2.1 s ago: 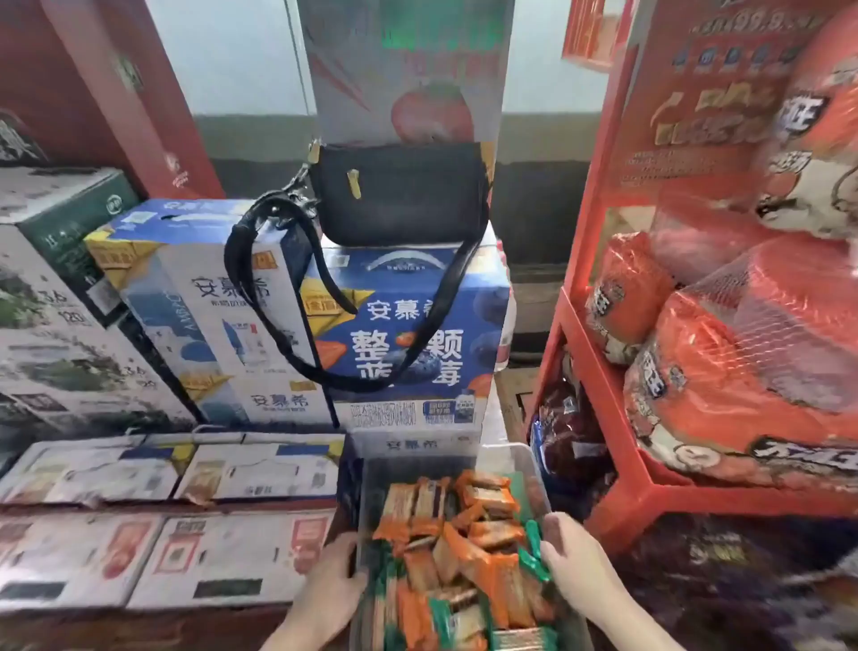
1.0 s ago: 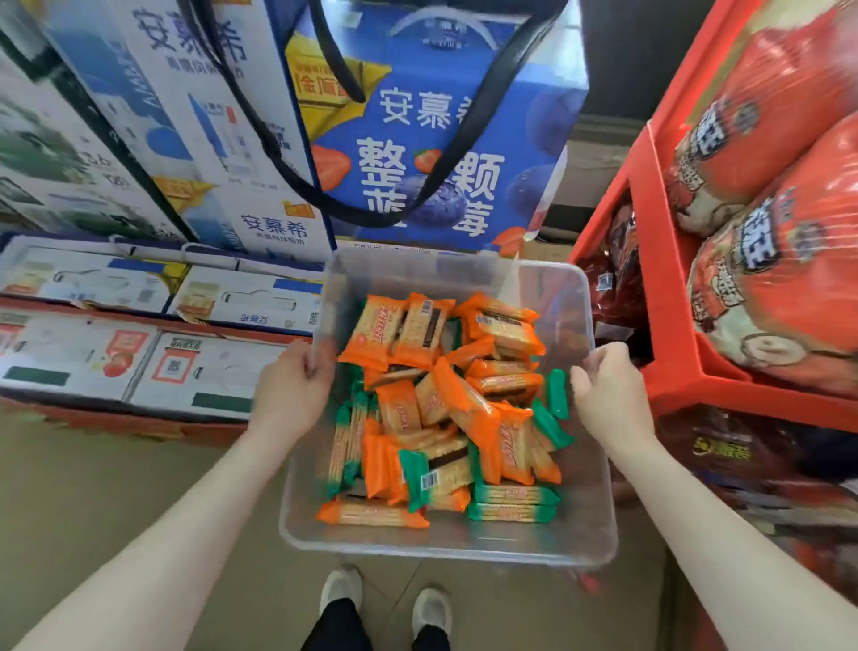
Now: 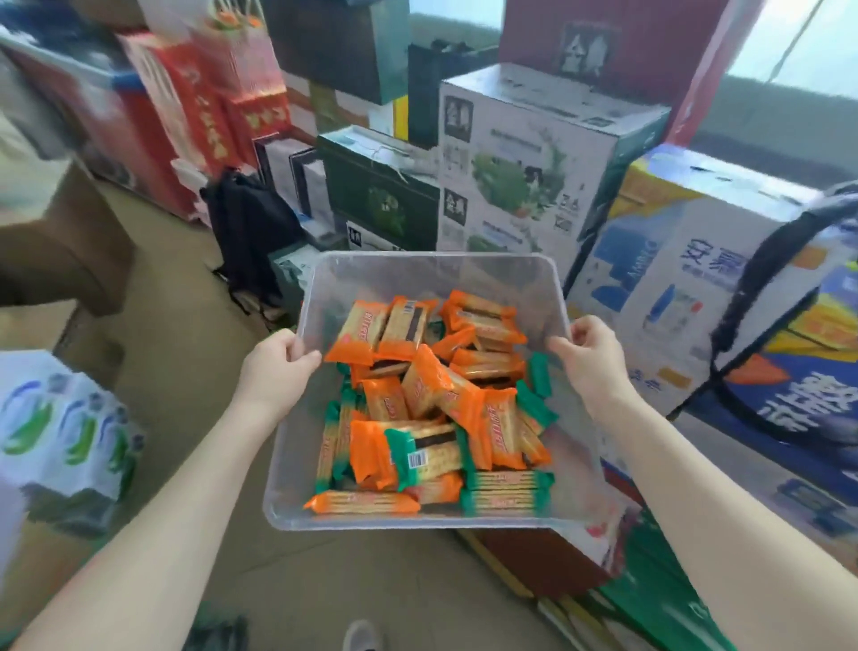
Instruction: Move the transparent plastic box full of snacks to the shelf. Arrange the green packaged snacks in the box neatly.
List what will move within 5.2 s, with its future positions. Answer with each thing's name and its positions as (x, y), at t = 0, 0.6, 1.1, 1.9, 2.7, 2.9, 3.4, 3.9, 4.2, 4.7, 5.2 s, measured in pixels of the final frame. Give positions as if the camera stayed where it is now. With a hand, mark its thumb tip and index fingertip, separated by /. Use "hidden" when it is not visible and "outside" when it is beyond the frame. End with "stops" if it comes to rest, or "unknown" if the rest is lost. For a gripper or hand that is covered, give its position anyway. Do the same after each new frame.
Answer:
transparent plastic snack box: (432, 389) (254, 259) (174, 197) (55, 126) outside outside outside outside outside outside outside
left hand: (313, 349)/(290, 362) (155, 251)/(136, 254) (90, 200)/(70, 198) outside outside outside outside outside outside outside outside
right hand: (548, 335)/(561, 339) (325, 208)/(333, 211) (232, 158)/(238, 157) (100, 101)/(107, 102) outside outside outside outside outside outside outside

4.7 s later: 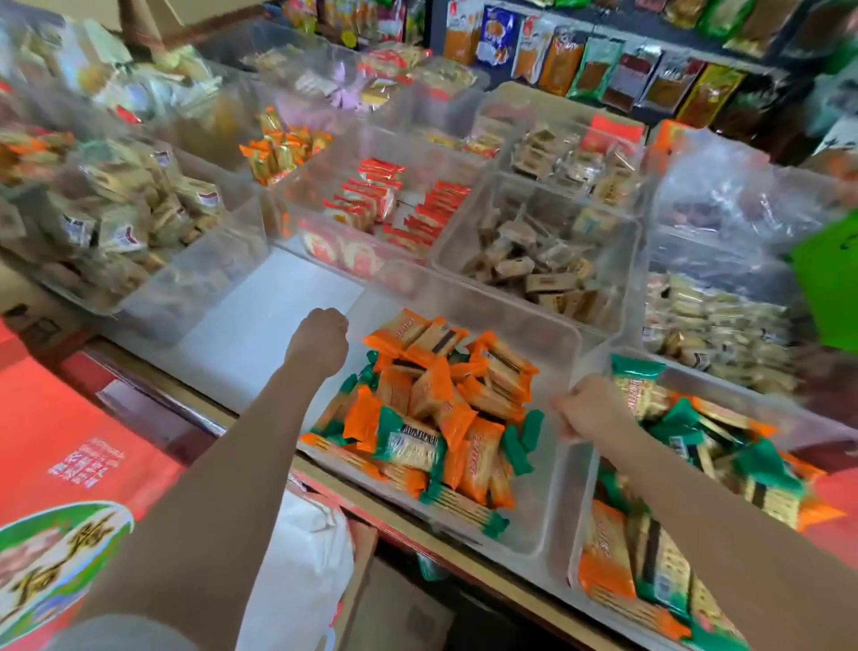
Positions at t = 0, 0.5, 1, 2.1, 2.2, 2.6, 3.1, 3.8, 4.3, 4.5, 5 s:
transparent plastic snack box: (436, 409) (463, 408) (471, 406) stops
orange cracker packet: (453, 413) (453, 413) (486, 419) (632, 419) (685, 443) (772, 503) (737, 513) (737, 513) hidden hidden hidden
orange cracker packets with dark stripe: hidden hidden (417, 402) (471, 393) (514, 395) (695, 499) (650, 544) stops
green cracker packet: hidden (771, 508) (771, 508) (771, 508) (771, 508) (776, 504) (782, 497) (785, 421) (538, 401) (537, 410) (512, 471)
green cracker packet: hidden hidden hidden hidden hidden hidden (661, 459) (658, 457) (445, 390) (441, 385) (418, 409)
left hand: (329, 328)/(335, 324) (359, 322)/(365, 317) (426, 416)/(416, 392) (484, 406)/(463, 370) (528, 405)/(504, 362) (706, 513)/(702, 461) (662, 458)/(671, 450) (656, 459)/(646, 428) (445, 404)/(420, 395) (436, 391)/(416, 380) (419, 389)/(401, 394)
right hand: (557, 395)/(561, 417) (588, 407)/(582, 397) (470, 405)/(490, 401) (625, 420)/(628, 400) (669, 441)/(673, 426) (765, 503)/(764, 492) (762, 512)/(763, 501) (764, 416)/(765, 393) (545, 394)/(527, 386) (538, 396)/(525, 395) (493, 393)/(494, 397)

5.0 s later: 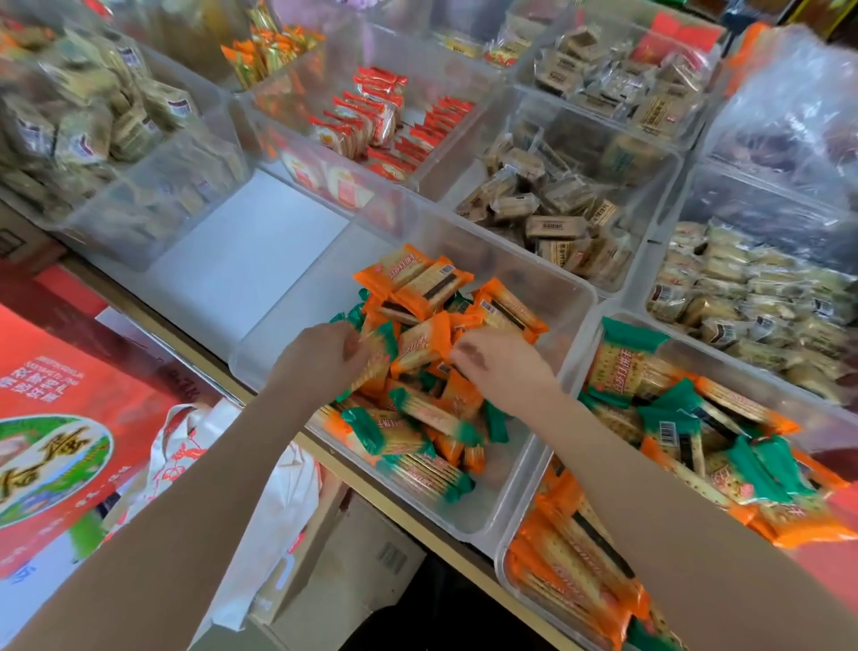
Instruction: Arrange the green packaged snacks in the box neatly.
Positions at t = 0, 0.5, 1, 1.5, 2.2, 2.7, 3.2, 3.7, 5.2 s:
orange cracker packet: (424, 344) (436, 340) (420, 317) (608, 406) (595, 466) stops
orange cracker packets: hidden (477, 346) (492, 320) (727, 482) (737, 637) stops
green cracker packet: hidden hidden hidden hidden (753, 468) (764, 476) (765, 425) (473, 407) (464, 401)
green cracker packet: hidden hidden hidden hidden (677, 432) (654, 426) (621, 395) (402, 386) hidden
orange cracker packets with dark stripe: hidden hidden hidden hidden hidden hidden (435, 288) (435, 288) (598, 342)
orange cracker packet: hidden hidden hidden hidden hidden hidden hidden (510, 332) (695, 400)
left hand: (369, 338)/(353, 342) (445, 367)/(442, 302) (453, 327)/(424, 267) (663, 425)/(626, 347) (659, 430)/(660, 416) (658, 442)/(670, 397) (636, 387)/(640, 371) (440, 354)/(395, 363) (610, 370)/(612, 308)
right hand: (450, 350)/(455, 355) (463, 356)/(474, 324) (485, 308)/(502, 301) (741, 440)/(749, 443) (751, 480)/(763, 443) (755, 472)/(768, 445) (781, 372)/(789, 375) (472, 368)/(487, 362) (666, 406)/(700, 366)

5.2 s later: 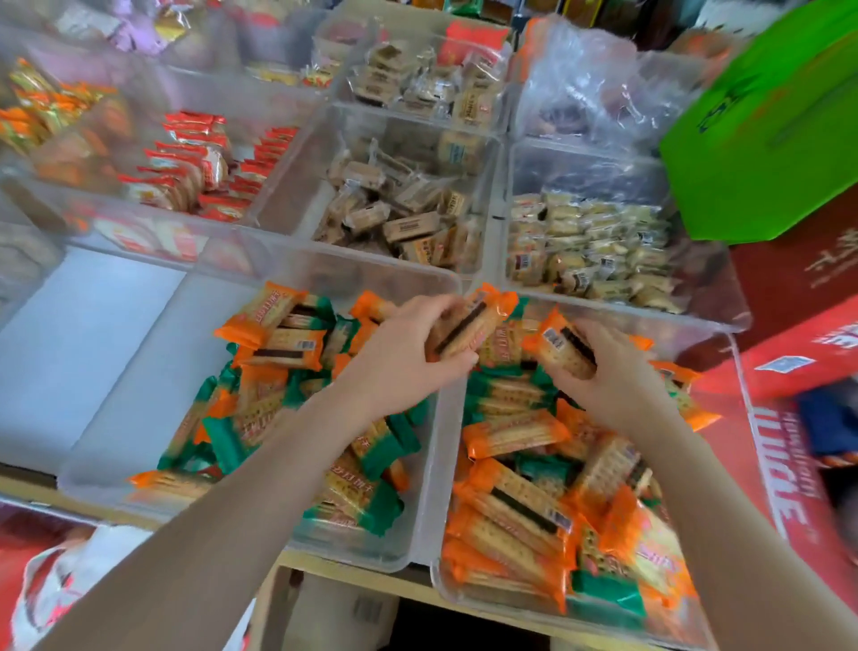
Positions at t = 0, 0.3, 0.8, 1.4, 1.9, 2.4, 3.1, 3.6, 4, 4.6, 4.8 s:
orange cracker packets with dark stripe: (469, 323) (557, 387) (512, 382) (512, 382) hidden hidden hidden hidden hidden hidden hidden
green cracker packet: hidden (636, 382) (625, 382) (599, 339) (368, 356) (384, 365) stops
green cracker packet: (503, 338) (503, 338) (506, 326) (510, 329) (271, 366) (293, 383) stops
orange cracker packet: (261, 315) (261, 315) (261, 315) (261, 315) (261, 315) (263, 307) (336, 300) (524, 359) (530, 340) (514, 343) (514, 343)
orange cracker packet: hidden (402, 313) (402, 313) (402, 313) (383, 314) (368, 316) (394, 269) hidden hidden hidden hidden
green cracker packet: hidden hidden hidden hidden hidden hidden (545, 354) (578, 363) (596, 368) (637, 376) (629, 383)
green cracker packet: hidden hidden hidden hidden hidden hidden hidden hidden hidden (490, 404) (523, 432)
left hand: (482, 347)/(468, 288) (569, 410)/(565, 350) (508, 330)/(498, 277) (516, 341)/(502, 322) (263, 346)/(236, 330) (278, 345)/(263, 330) (340, 314)/(316, 286) (529, 382)/(523, 316) (545, 402)/(554, 374) (548, 488)/(558, 464) (511, 469)/(529, 446)
right hand: (547, 361)/(564, 316) (644, 383)/(637, 358) (620, 392)/(630, 362) (594, 308)/(606, 278) (355, 342)/(350, 322) (379, 312)/(377, 299) (392, 253)/(399, 221) (580, 331)/(567, 342) (593, 386)/(600, 378) (632, 384)/(630, 361) (627, 389)/(621, 366)

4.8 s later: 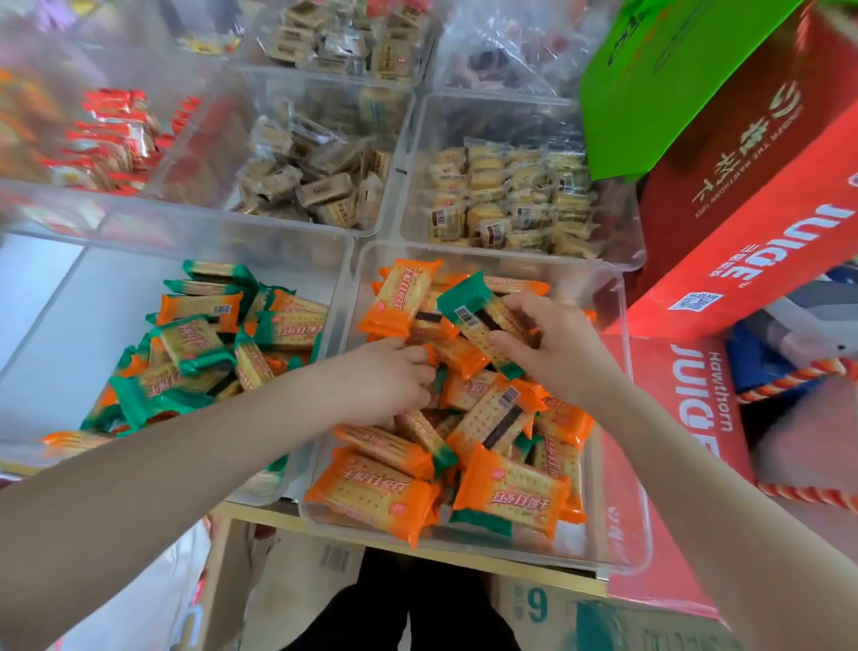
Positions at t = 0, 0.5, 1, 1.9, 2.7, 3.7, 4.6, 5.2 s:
green cracker packet: (485, 323) (301, 301) (250, 337) (306, 344) hidden hidden hidden hidden
green cracker packet: (426, 383) (224, 337) (186, 357) (184, 371) stops
orange cracker packet: (200, 310) (200, 310) (200, 310) (194, 307) (277, 275) (420, 359) (450, 370) (450, 370)
orange cracker packet: hidden hidden hidden (279, 306) (435, 291) (502, 322) hidden hidden
left hand: (398, 415)/(423, 393) (213, 351)/(197, 334) (146, 361)/(154, 359) (191, 298)/(191, 301) (274, 284)/(274, 262) (422, 400)/(421, 369) (448, 410)/(446, 406) (519, 429)/(505, 385)
right hand: (491, 330)/(490, 309) (307, 294)/(311, 254) (246, 299)/(272, 306) (270, 306)/(289, 302) (432, 236)/(424, 252) (523, 457)/(491, 404) (520, 463)/(465, 453) (585, 353)/(593, 329)

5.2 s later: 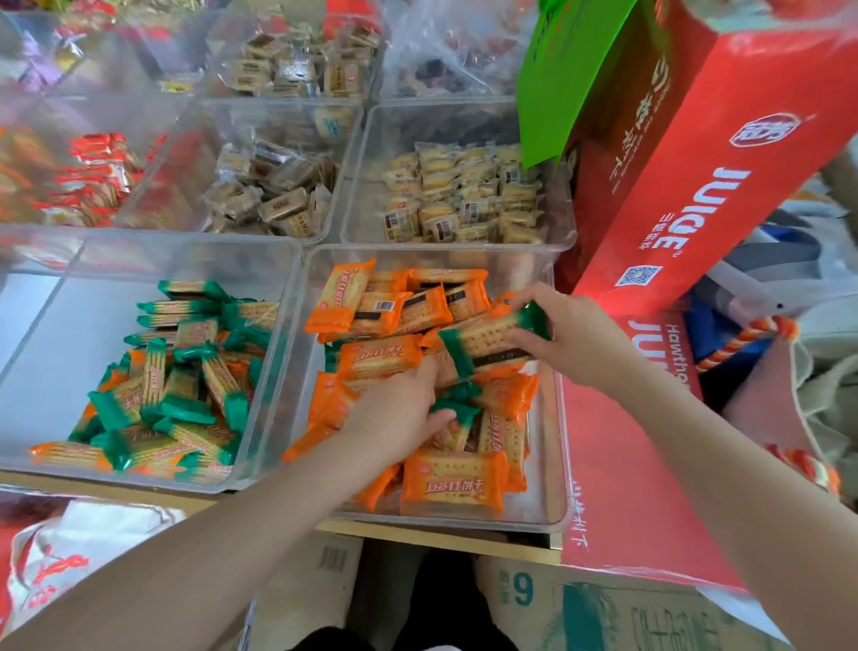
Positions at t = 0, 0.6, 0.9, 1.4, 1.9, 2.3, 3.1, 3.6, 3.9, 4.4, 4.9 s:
green cracker packet: (493, 341) (441, 293) (276, 337) (204, 357) (203, 348) hidden hidden hidden hidden hidden hidden
green cracker packet: (453, 419) (418, 396) (180, 381) (25, 428) (38, 380) (74, 307) (110, 331) (110, 331) (110, 331) (110, 331) hidden
orange cracker packet: hidden hidden hidden hidden hidden (67, 391) (94, 391) (110, 391) (88, 403) (100, 395) outside
orange cracker packet: hidden hidden hidden hidden hidden (135, 411) (135, 411) (135, 411) (169, 417) (124, 425) (126, 403)
left hand: (453, 406)/(441, 367) (428, 378)/(411, 346) (166, 371)/(145, 367) (46, 419)/(8, 420) (21, 354)/(9, 348) (73, 295)/(49, 295) (136, 395)/(137, 361) (155, 396)/(161, 371) (103, 382)/(106, 359) (136, 403)/(122, 402) (46, 371)/(32, 348)
right hand: (505, 329)/(513, 306) (456, 271)/(463, 266) (278, 319)/(288, 307) (165, 401)/(184, 378) (138, 438)/(123, 385) (180, 326)/(193, 290) (203, 379)/(187, 342) (218, 386)/(187, 380) (186, 415)/(207, 393) (179, 404)/(193, 396) (217, 372)/(233, 355)

